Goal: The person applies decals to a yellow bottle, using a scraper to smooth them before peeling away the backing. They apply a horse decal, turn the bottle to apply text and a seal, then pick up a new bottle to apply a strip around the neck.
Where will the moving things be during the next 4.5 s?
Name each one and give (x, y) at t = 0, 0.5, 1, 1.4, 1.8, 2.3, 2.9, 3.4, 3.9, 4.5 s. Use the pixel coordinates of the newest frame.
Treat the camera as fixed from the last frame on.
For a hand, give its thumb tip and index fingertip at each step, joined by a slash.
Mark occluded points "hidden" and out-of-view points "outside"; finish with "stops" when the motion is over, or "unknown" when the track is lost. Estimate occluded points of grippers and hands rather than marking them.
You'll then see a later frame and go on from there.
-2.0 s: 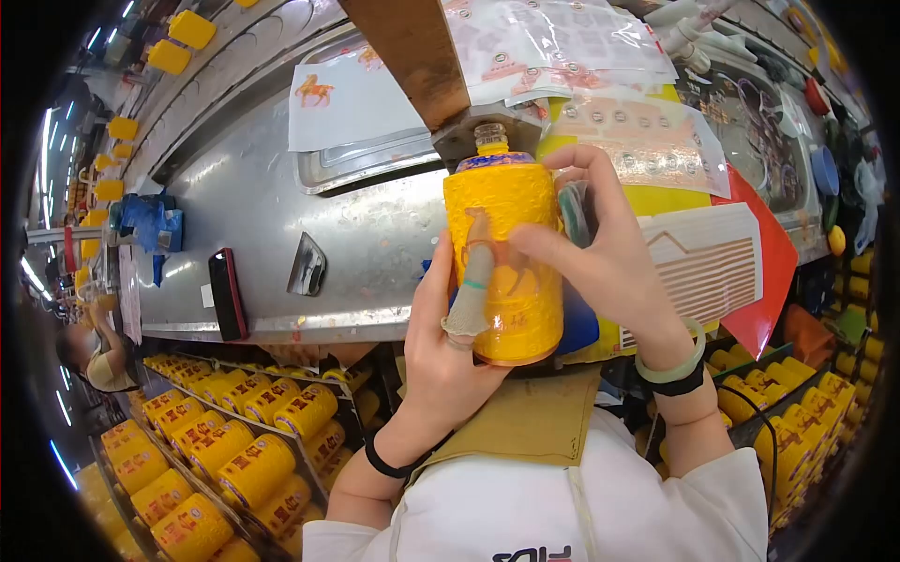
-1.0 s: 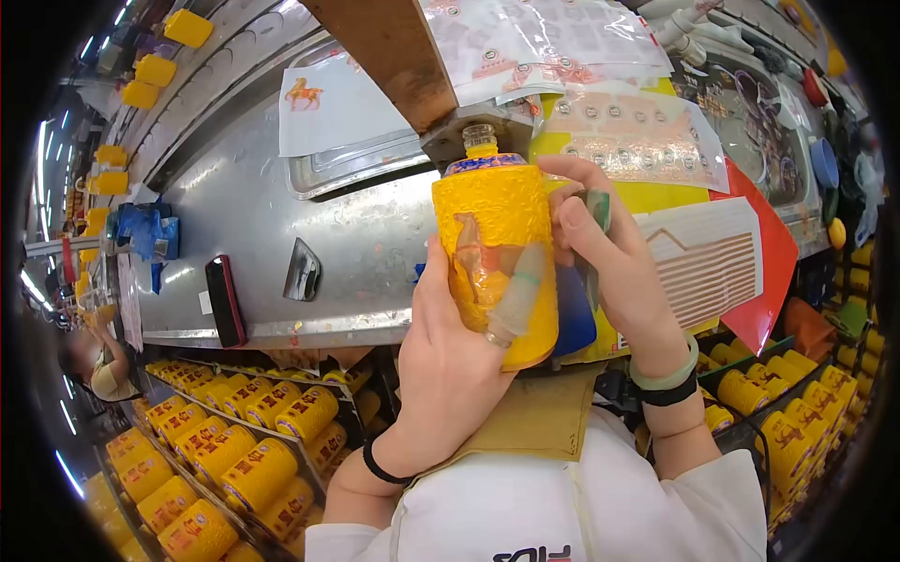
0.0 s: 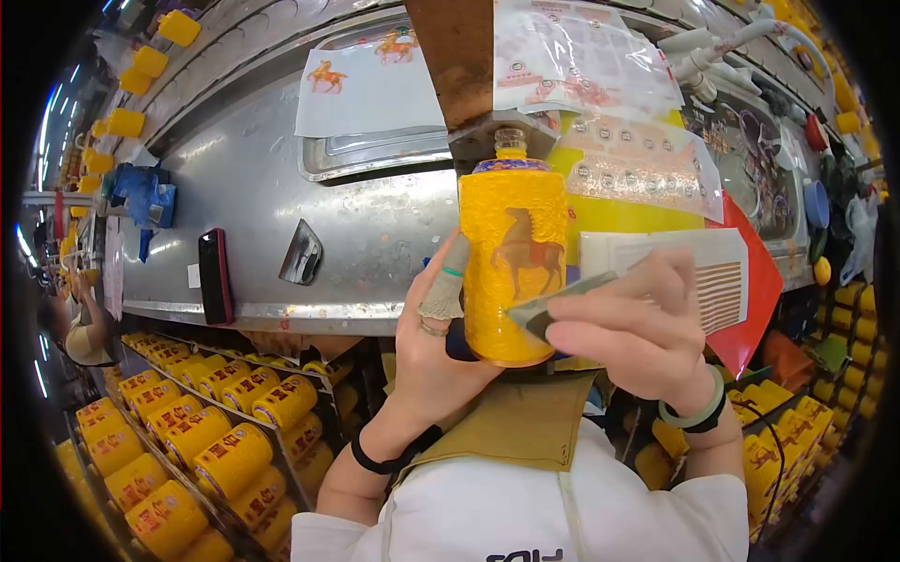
green and black scraper: (555, 305) (520, 126) (549, 246) (580, 243) (607, 244) (610, 242) (599, 282) (586, 276) (558, 273) (571, 252)
left hand: (527, 342)/(474, 248) (523, 341)/(454, 230) (520, 344)/(453, 232) (512, 345)/(488, 246) (524, 353)/(511, 255) (518, 333)/(516, 255) (518, 355)/(499, 311) (475, 281)/(437, 199) (477, 280)/(446, 196) (442, 267)/(444, 199)
right hand: (583, 344)/(565, 324) (585, 176)/(558, 135) (569, 233)/(565, 184) (583, 232)/(601, 199) (613, 233)/(628, 209) (625, 227)/(631, 192) (607, 280)/(626, 239) (588, 269)/(590, 228) (569, 268)/(567, 239) (577, 254)/(579, 228)

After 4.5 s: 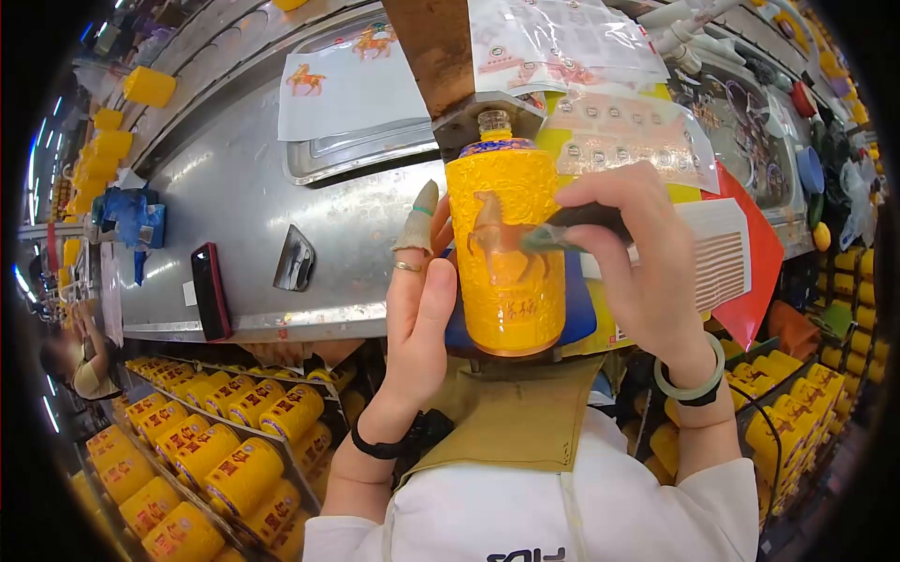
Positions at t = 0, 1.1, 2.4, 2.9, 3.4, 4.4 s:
green and black scraper: (570, 229) (612, 246) (596, 246) (584, 263) (522, 287) (560, 335)
left hand: (435, 256)/(432, 188) (519, 323)/(432, 212) (506, 303)/(447, 213) (500, 317)/(433, 209) (519, 317)/(448, 213) (515, 338)/(496, 294)
right hand: (576, 231)/(575, 203) (626, 232)/(616, 198) (540, 278)/(582, 212) (526, 289)/(564, 234) (546, 288)/(501, 228) (571, 322)/(575, 300)

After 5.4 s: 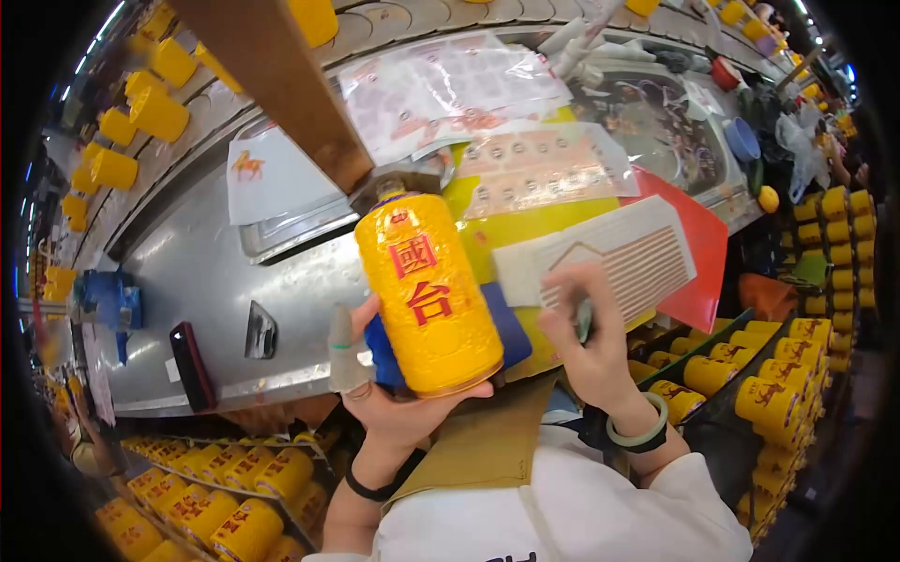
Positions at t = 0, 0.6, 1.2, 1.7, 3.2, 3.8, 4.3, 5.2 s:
green and black scraper: (584, 318) (646, 121) (618, 135) (580, 154) (500, 318) (508, 311) (503, 321) (506, 321)
left hand: (491, 385)/(368, 302) (467, 366)/(375, 303) (470, 366)/(375, 302) (456, 363)/(373, 299) (452, 375)/(372, 290) stops
right hand: (530, 319)/(547, 282) (631, 117)/(635, 111) (598, 130)/(610, 133) (559, 151)/(553, 142) (437, 339)/(468, 307) (450, 324)/(477, 303) (444, 339)/(476, 316) (448, 334)/(475, 312)

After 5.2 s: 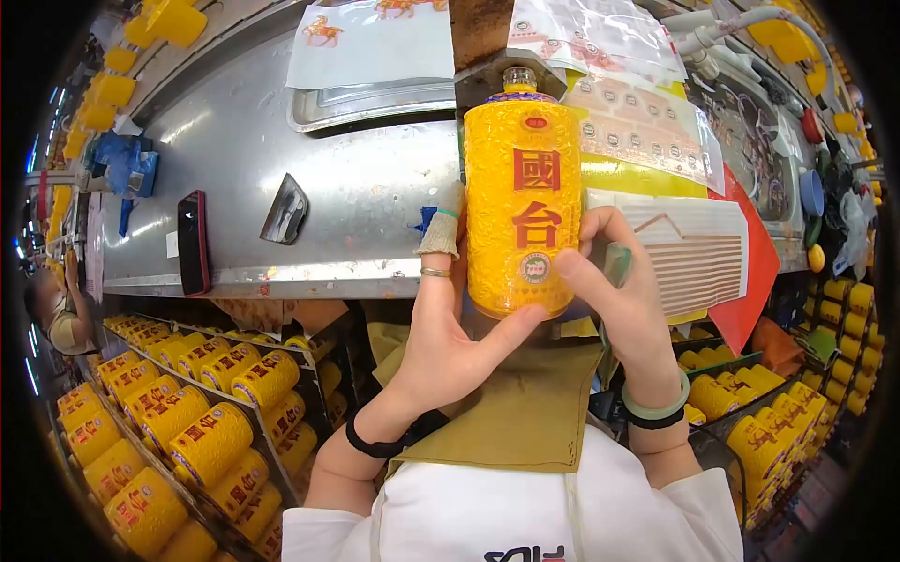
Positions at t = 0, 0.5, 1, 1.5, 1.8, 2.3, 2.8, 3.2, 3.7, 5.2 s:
green and black scraper: (616, 267) (614, 267) (613, 267) (619, 219) (538, 265) (645, 253) (613, 326) (574, 342) (608, 298) (602, 322)
small round seal decal: (534, 267) (534, 267) (534, 268) (535, 270) (531, 269) (525, 269) (574, 260) (578, 262) (537, 266) (520, 267)
left hand: (537, 311)/(468, 196) (529, 311)/(462, 190) (541, 308)/(470, 195) (542, 310)/(474, 199) (539, 309)/(468, 199) (529, 319)/(455, 204) (519, 301)/(468, 214) (535, 305)/(467, 215) (509, 305)/(452, 218) (516, 308)/(497, 264)
right hand: (549, 261)/(579, 246) (545, 264)/(575, 245) (544, 264)/(575, 244) (626, 236)/(639, 179) (567, 274)/(527, 231) (658, 234)/(663, 208) (621, 303)/(625, 284) (583, 319)/(587, 302) (624, 279)/(630, 268) (617, 293)/(615, 285)

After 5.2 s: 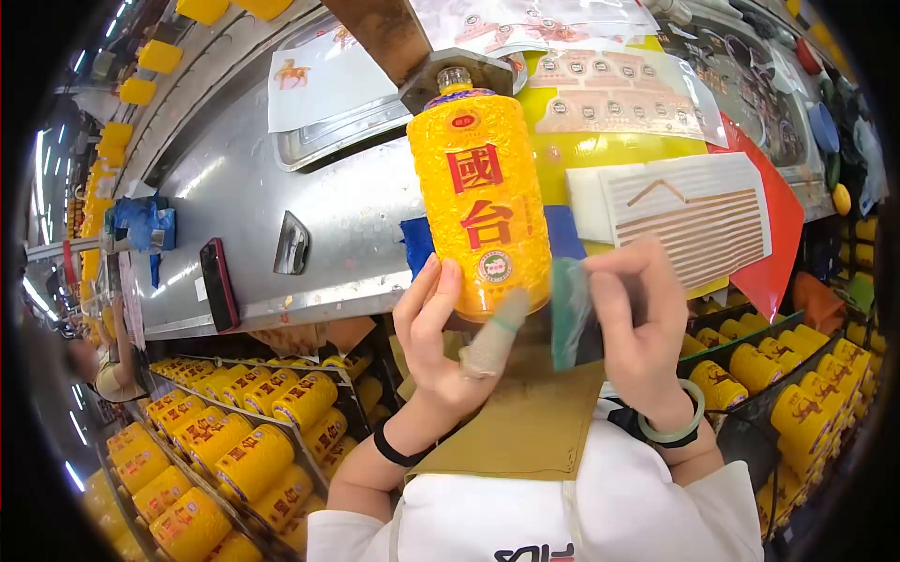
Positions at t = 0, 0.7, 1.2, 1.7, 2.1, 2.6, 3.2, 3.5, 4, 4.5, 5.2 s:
green and black scraper: (581, 312) (548, 340) (569, 324) (588, 298) (593, 254) (518, 241) (548, 346) (520, 359) (573, 326) (537, 342) (521, 219)
small round seal decal: (494, 266) (544, 250) (525, 256) (509, 261) (507, 262) (505, 262) (487, 265) (487, 265) (519, 259) (540, 252) (505, 263)
left hand: (503, 307)/(459, 268) (502, 306)/(459, 259) (498, 300)/(451, 259) (496, 313)/(481, 292) (508, 295)/(458, 229) (506, 302)/(422, 231) (493, 299)/(418, 229) (492, 298)/(424, 233) (491, 292)/(434, 237) (501, 298)/(454, 242) (481, 300)/(434, 242)
right hand: (594, 278)/(591, 270) (560, 307)/(557, 297) (575, 292)/(574, 282) (607, 259)/(603, 254) (593, 255)/(595, 200) (534, 234)/(505, 201) (556, 386)/(533, 398) (537, 371)/(534, 363) (583, 309)/(579, 289) (543, 323)/(540, 301) (537, 218)/(505, 162)

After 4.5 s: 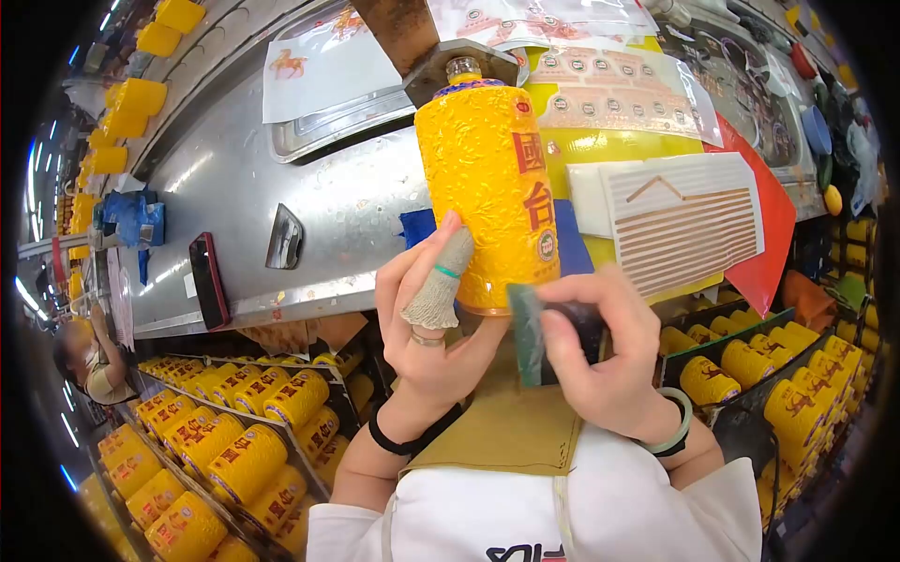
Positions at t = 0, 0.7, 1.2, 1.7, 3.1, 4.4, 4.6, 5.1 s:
green and black scraper: (546, 334) (536, 209) (534, 209) (455, 102) (580, 168) (524, 111) (484, 62) (529, 99)
small round seal decal: (547, 244) (510, 255) (497, 262) (514, 256) (510, 258) (508, 255) (507, 253) (511, 259)
left hand: (505, 291)/(462, 233) (483, 294)/(440, 234) (485, 296)/(436, 229) (492, 299)/(428, 225) (544, 323)/(466, 195) (550, 287)/(443, 164) (508, 334)/(417, 178) (509, 295)/(424, 198)
right hand: (551, 315)/(549, 293) (549, 209)/(524, 150) (544, 214)/(533, 172) (487, 99)/(456, 57) (591, 145)/(589, 110) (535, 119)/(491, 47) (530, 64)/(480, 27) (560, 115)/(545, 78)

